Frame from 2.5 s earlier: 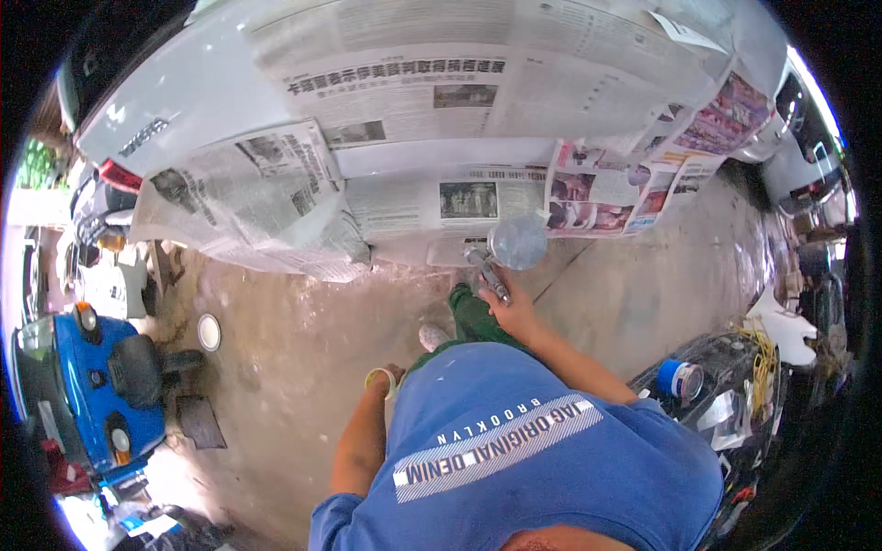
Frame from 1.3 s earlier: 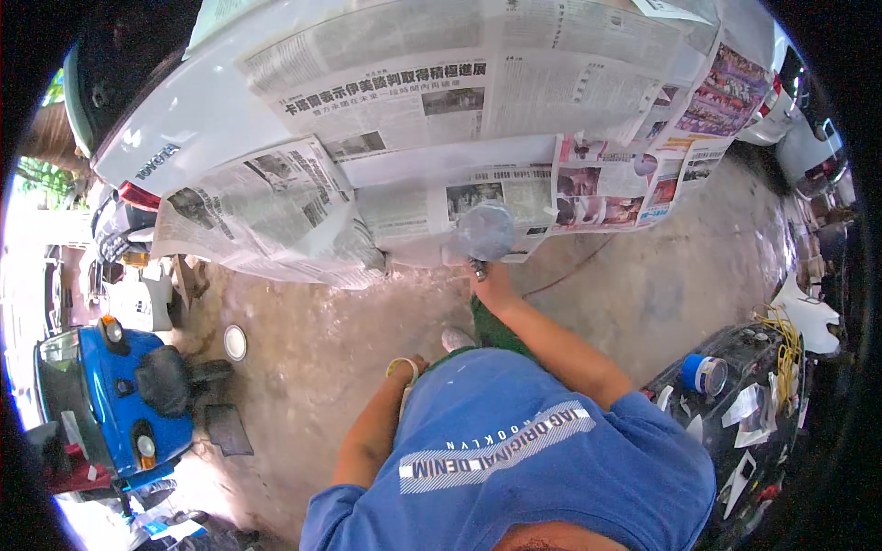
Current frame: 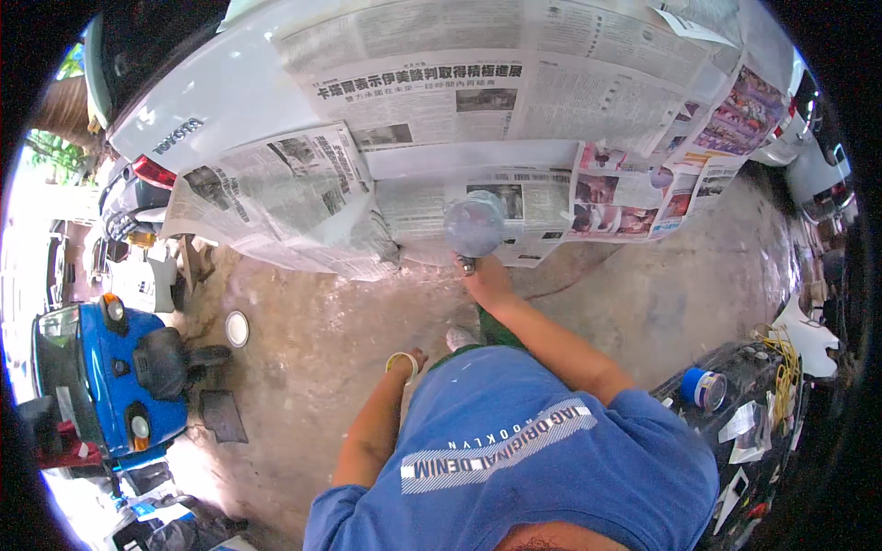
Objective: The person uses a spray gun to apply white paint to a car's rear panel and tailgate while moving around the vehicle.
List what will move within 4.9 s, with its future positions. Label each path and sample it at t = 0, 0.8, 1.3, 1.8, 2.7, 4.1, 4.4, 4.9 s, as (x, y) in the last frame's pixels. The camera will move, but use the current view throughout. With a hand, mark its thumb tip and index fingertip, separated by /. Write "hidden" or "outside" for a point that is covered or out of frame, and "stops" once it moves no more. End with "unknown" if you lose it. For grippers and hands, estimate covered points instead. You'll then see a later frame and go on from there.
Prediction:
spray gun with gray paint cup: (473, 236) (418, 237) (553, 249) (720, 336) (810, 348) hidden hidden hidden
red air hose: (568, 284) (552, 277) (589, 326) (622, 374) (675, 331) (747, 172) (742, 169) (740, 143)
left hand: (421, 364)/(420, 362) (419, 374)/(417, 373) (436, 361)/(432, 360) (582, 357)/(576, 343) (663, 291)/(660, 289) (737, 219)/(728, 207) (735, 223)/(726, 212) (738, 203)/(729, 191)
right hand: (455, 258)/(459, 256) (429, 262)/(430, 245) (532, 279)/(543, 264) (697, 338)/(694, 328) (805, 343)/(795, 337) unknown

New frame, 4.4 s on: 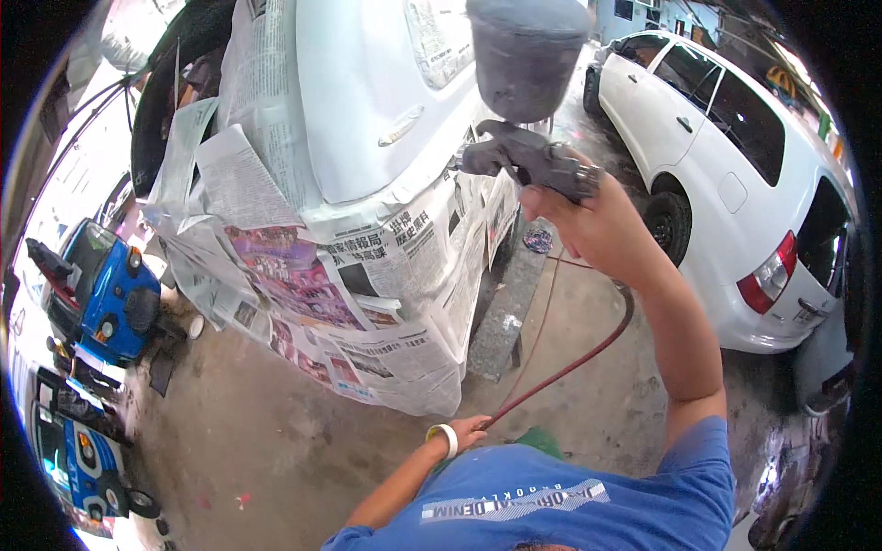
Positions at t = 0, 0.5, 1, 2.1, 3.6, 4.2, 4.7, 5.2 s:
spray gun with gray paint cup: (525, 113) (528, 62) (508, 70) outside outside outside (613, 213) (609, 367)
red air hose: (568, 369) (572, 328) (582, 319) (589, 259) (591, 227) (620, 247) (566, 379) (566, 314)
left hand: (485, 436)/(490, 418) (494, 412)/(496, 393) (503, 410)/(502, 390) (525, 392)/(524, 362) (545, 368)/(540, 330) (552, 378)/(550, 342) (493, 425)/(495, 403) (498, 454)/(485, 437)
right hand: (526, 196)/(531, 168) (518, 115)/(529, 115) (517, 134)/(525, 127) (483, 6)/(495, 6) outside (499, 7)/outside (593, 269)/(587, 232) (605, 400)/(604, 381)

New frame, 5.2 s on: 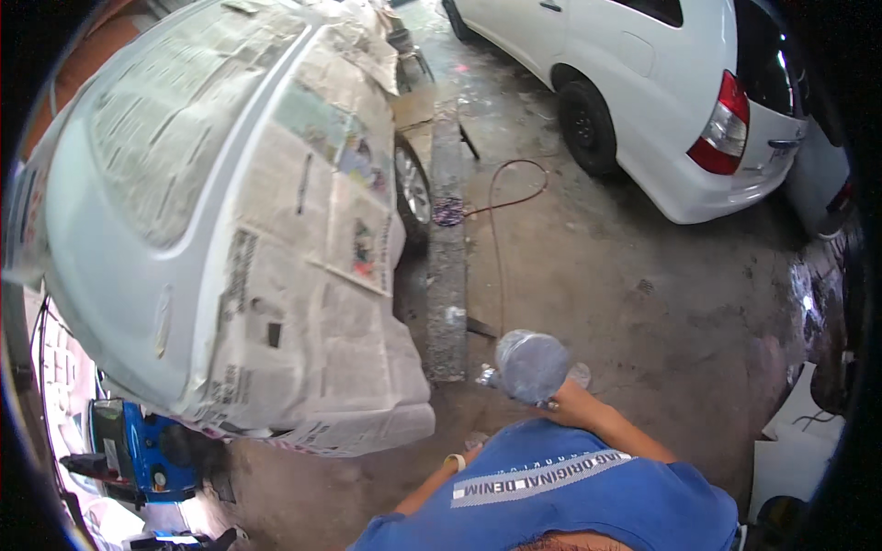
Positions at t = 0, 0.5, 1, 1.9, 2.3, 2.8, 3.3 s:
spray gun with gray paint cup: (525, 372) (606, 306) (613, 181) (503, 83) (507, 80) (485, 66) (452, 64)
red air hose: (499, 282) (516, 294) (505, 173) (480, 107) (478, 98) (463, 110) hidden
left hand: (490, 452)/(475, 437) (553, 368)/(528, 370) (578, 233)/(572, 237) (511, 95)/(483, 95) (506, 88)/(489, 89) (489, 86)/(481, 89) (458, 80)/(453, 88)
right hand: (532, 412)/(523, 392) (623, 330)/(612, 313) (615, 211)/(605, 192) (533, 98)/(517, 85) (516, 44)/(507, 35) (484, 51)/(477, 46) (452, 50)/(446, 48)

